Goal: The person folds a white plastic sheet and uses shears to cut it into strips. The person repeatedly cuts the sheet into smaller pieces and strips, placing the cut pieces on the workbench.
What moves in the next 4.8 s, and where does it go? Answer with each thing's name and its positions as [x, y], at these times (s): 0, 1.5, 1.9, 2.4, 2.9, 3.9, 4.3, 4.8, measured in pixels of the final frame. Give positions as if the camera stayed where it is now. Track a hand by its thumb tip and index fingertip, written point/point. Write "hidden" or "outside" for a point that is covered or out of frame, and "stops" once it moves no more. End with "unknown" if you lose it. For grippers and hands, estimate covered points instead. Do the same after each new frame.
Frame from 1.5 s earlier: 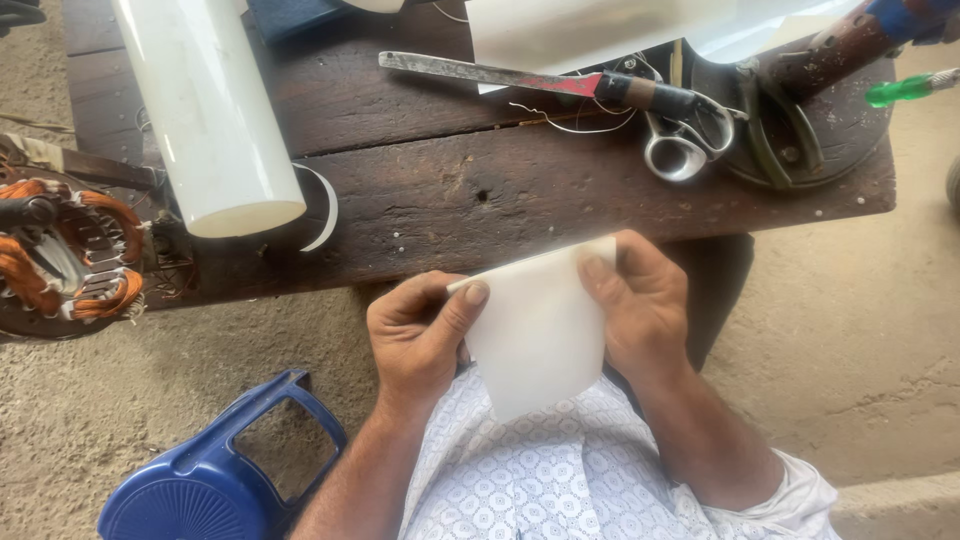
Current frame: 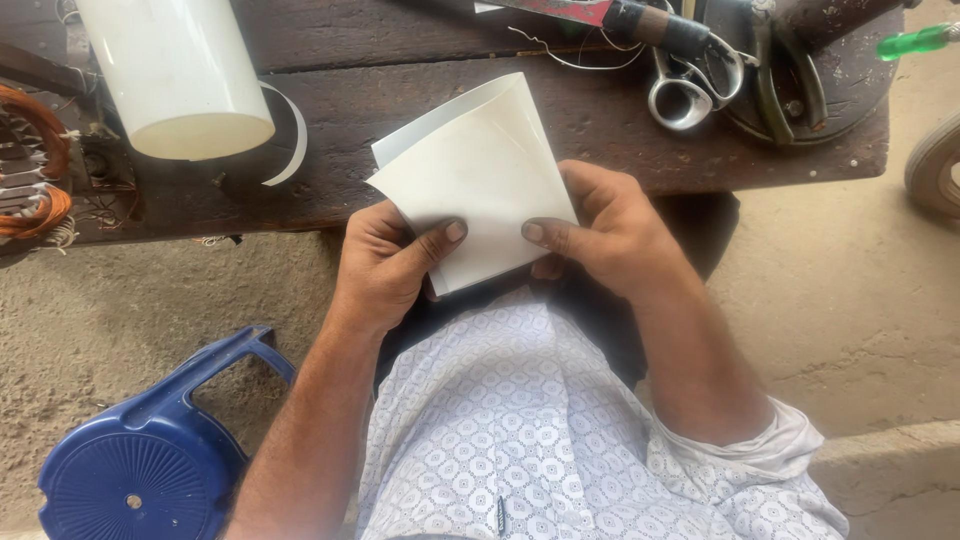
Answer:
white plastic sheet: [477, 187] [412, 166] [419, 151] [450, 203] [423, 183] [422, 159] [418, 154] [405, 142]
large steel shears: [667, 52] [667, 52] [667, 52] [667, 52] [667, 52] [678, 70] [661, 76] [737, 214]
left hand: [457, 227]/[462, 222] [413, 212]/[352, 136] [413, 217]/[368, 133] [426, 185]/[420, 171] [320, 265]/[429, 246] [462, 250]/[469, 247] [457, 243]/[464, 241] [451, 232]/[462, 233]
right hand: [525, 228]/[517, 194] [504, 191]/[501, 118] [513, 198]/[512, 121] [474, 157]/[470, 105] [466, 140]/[451, 135] [679, 121]/[681, 104] [674, 135]/[699, 97] [744, 283]/[726, 289]

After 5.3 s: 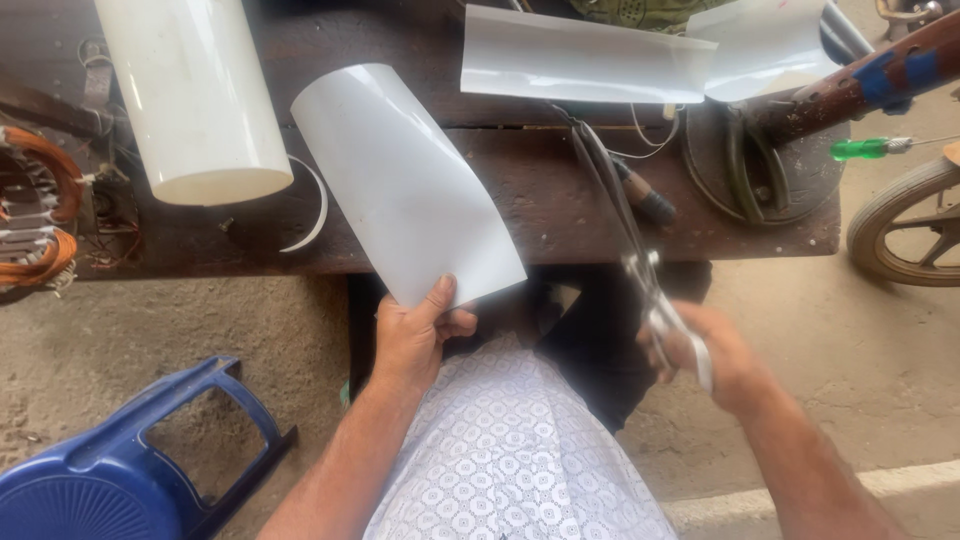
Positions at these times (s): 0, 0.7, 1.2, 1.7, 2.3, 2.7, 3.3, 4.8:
white plastic sheet: [408, 186] [396, 185] [395, 180] [391, 179] [400, 195] [406, 193] [410, 221] [417, 241]
large steel shears: [642, 267] [562, 327] [554, 321] [553, 326] [539, 305] [539, 312] [547, 323] [536, 320]
left hand: [447, 276]/[455, 278] [447, 273]/[457, 276] [449, 272]/[457, 277] [444, 272]/[454, 275] [452, 287]/[459, 291] [456, 290]/[463, 293] [441, 295]/[441, 286] [436, 309]/[444, 307]
right hand: [659, 325]/[645, 342] [582, 400]/[589, 402] [569, 394]/[585, 398] [566, 389]/[584, 403] [552, 368]/[565, 384] [548, 371]/[565, 392] [563, 388]/[577, 406] [537, 373]/[546, 384]

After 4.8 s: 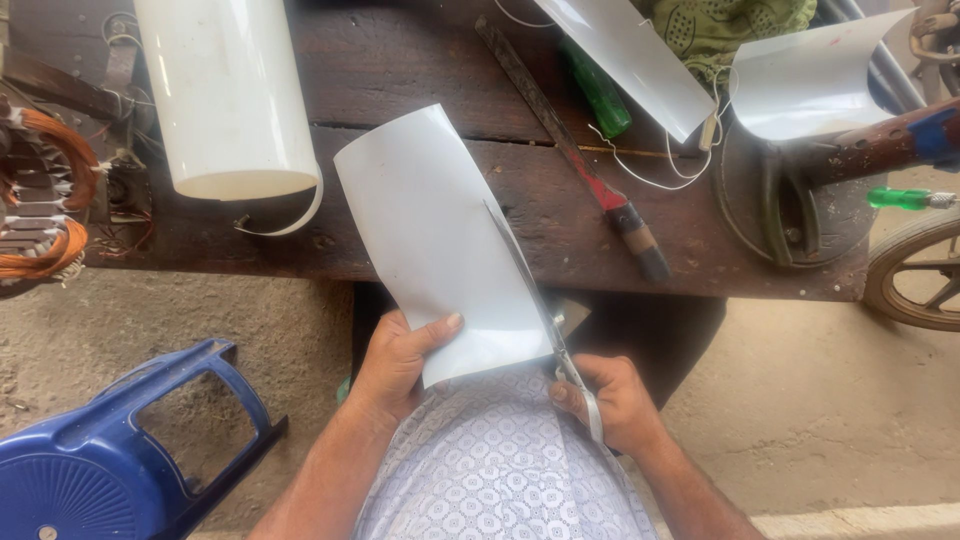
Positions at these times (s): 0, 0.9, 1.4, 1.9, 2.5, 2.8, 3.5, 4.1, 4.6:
white plastic sheet: [444, 247] [449, 266] [445, 267] [458, 275] [457, 277] [463, 290] [445, 265] [422, 257] [503, 225]
large steel shears: [557, 337] [543, 318] [539, 314] [532, 289] [532, 289] [532, 279] [591, 175] [611, 133] [611, 133]
left hand: [458, 318]/[465, 316] [460, 330]/[465, 330] [460, 332]/[464, 335] [465, 344]/[473, 345] [467, 347]/[475, 344] [475, 357]/[485, 346] [437, 333]/[447, 330] [371, 324]/[377, 274] [401, 256]/[405, 187]
right hand: [553, 390]/[559, 400] [540, 378]/[531, 366] [535, 378]/[532, 371] [528, 357]/[521, 344] [530, 356]/[523, 351] [554, 350]/[523, 336] [586, 245]/[627, 238] [548, 215]/[558, 184] [570, 198]/[590, 134]

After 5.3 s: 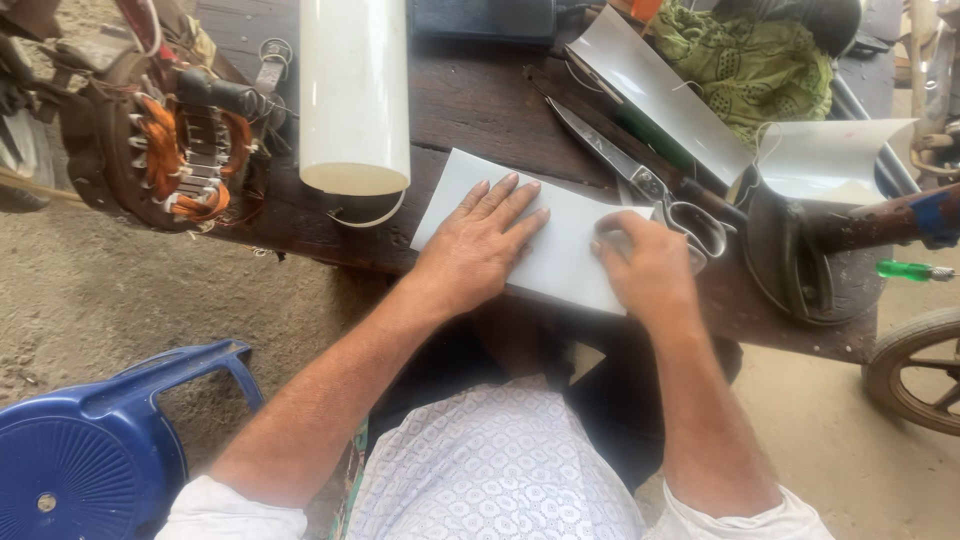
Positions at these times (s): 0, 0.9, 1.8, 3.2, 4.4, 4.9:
white plastic sheet: [540, 233] [521, 228] [523, 238] [533, 238] [525, 239] [525, 239]
short curled white plastic strip: [387, 216] [387, 216] [437, 200] [464, 202] [603, 267] [605, 269]
left hand: [518, 243]/[539, 208] [463, 261]/[453, 240] [446, 225]/[445, 203] [462, 240]/[470, 214] [599, 283]/[608, 265] [606, 284]/[608, 261]
right hand: [596, 247]/[603, 227] [563, 262]/[548, 241] [559, 274]/[547, 253] [596, 244]/[577, 213] [675, 245]/[678, 210] [671, 247]/[672, 217]

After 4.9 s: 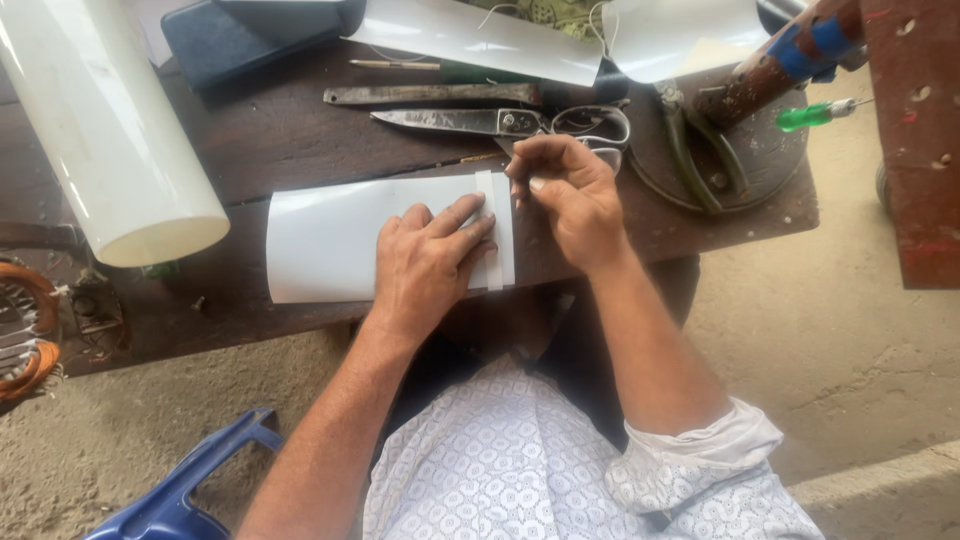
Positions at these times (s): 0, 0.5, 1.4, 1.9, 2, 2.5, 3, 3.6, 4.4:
dark-handled pliers: [696, 144] [696, 144] [696, 144] [696, 144] [696, 144] [696, 144] [696, 144] [696, 144] [672, 183]
short curled white plastic strip: [490, 231] [493, 231] [493, 233] [492, 241] [492, 241] [494, 256] [488, 236] [456, 227] [437, 229]
left hand: [493, 247]/[487, 222] [492, 248]/[488, 225] [494, 250]/[491, 225] [492, 270]/[489, 233] [494, 294]/[487, 235] [494, 318]/[498, 264] [480, 277]/[478, 253] [435, 227]/[435, 217] [411, 241]/[409, 216]
right hand: [539, 183]/[522, 152] [541, 180]/[523, 146] [524, 206]/[502, 193] [516, 294]/[508, 271] [515, 310]/[511, 272] [506, 289]/[509, 278] [518, 294]/[515, 279] [543, 254]/[550, 246] [671, 224]/[696, 222]

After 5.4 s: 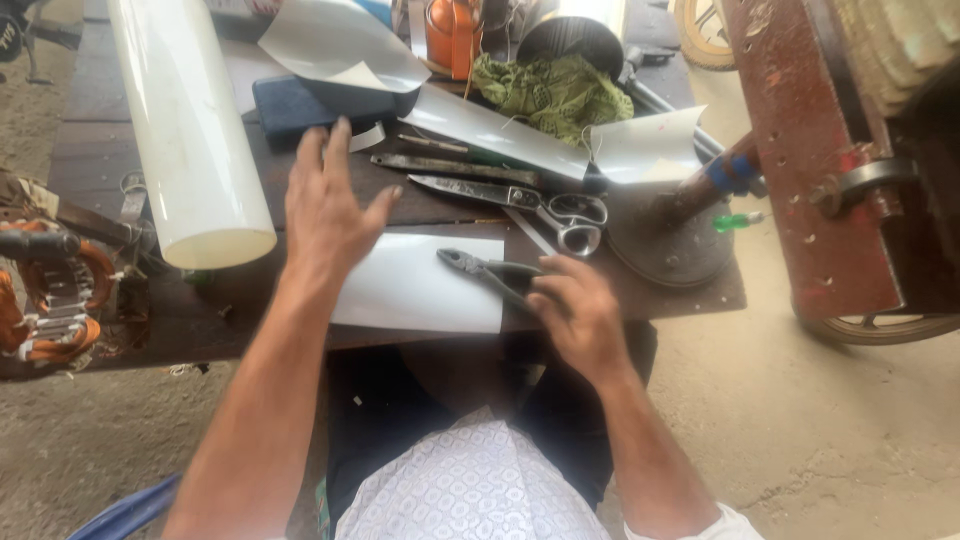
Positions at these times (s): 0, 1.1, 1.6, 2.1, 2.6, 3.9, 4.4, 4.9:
white plastic sheet: [408, 282] [417, 311] [420, 278] [429, 260] [423, 264] [434, 257] [431, 255] [427, 253]
large steel shears: [521, 198] [487, 233] [475, 193] [496, 339] [494, 408] [441, 390] [442, 391] [422, 368]
dark-handled pliers: [502, 276] [431, 231] stops
short curled white plastic strip: [365, 139] [265, 139] stops
left hand: [395, 193]/[335, 124] [369, 327]/[359, 282] [391, 302]/[366, 266] [370, 321]/[358, 296] [371, 325]/[354, 288] [376, 325]/[351, 285] [375, 323]/[350, 283] [370, 320]/[340, 279]
right hand: [530, 296]/[536, 283] [511, 281]/[525, 272] [488, 244]/[502, 237] [520, 413]/[510, 402] [539, 461]/[528, 462] [455, 444]/[466, 451] [453, 443]/[470, 456] [429, 413]/[444, 436]

